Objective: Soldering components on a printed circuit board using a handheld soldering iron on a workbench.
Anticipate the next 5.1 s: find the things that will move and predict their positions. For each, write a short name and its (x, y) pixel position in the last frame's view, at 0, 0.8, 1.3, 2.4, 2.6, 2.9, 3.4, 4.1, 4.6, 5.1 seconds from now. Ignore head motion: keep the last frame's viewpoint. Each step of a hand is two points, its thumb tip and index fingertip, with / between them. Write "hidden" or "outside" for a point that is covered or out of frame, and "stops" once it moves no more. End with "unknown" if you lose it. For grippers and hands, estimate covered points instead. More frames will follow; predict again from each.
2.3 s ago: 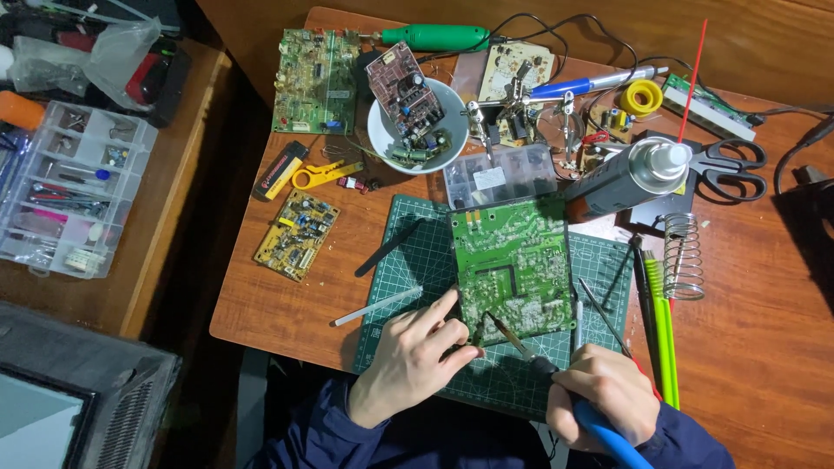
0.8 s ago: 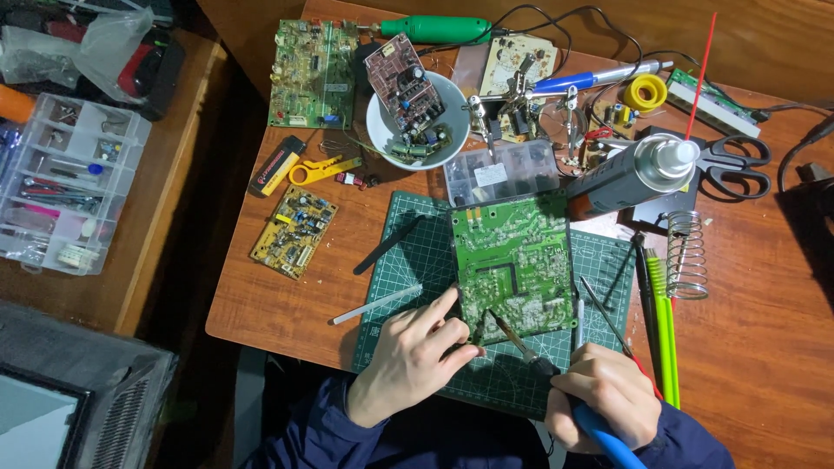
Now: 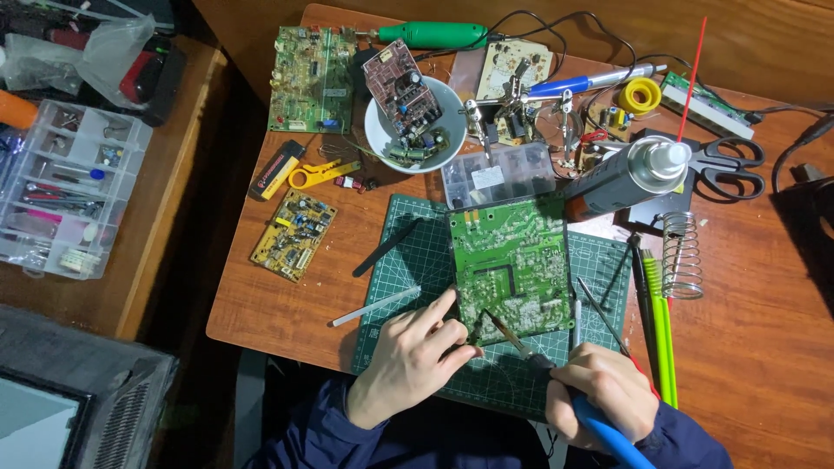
blue-handled soldering iron: (542, 366) (545, 368) (545, 368) (581, 389) (576, 385) (573, 383) (558, 378) (543, 366) stops
right hand: (550, 377)/(552, 376) (558, 372)/(559, 380) (556, 375)/(558, 381) (604, 398)/(601, 410) (598, 399)/(591, 405) (594, 400)/(589, 403) (575, 386)/(570, 390) (557, 379)/(554, 379) stops

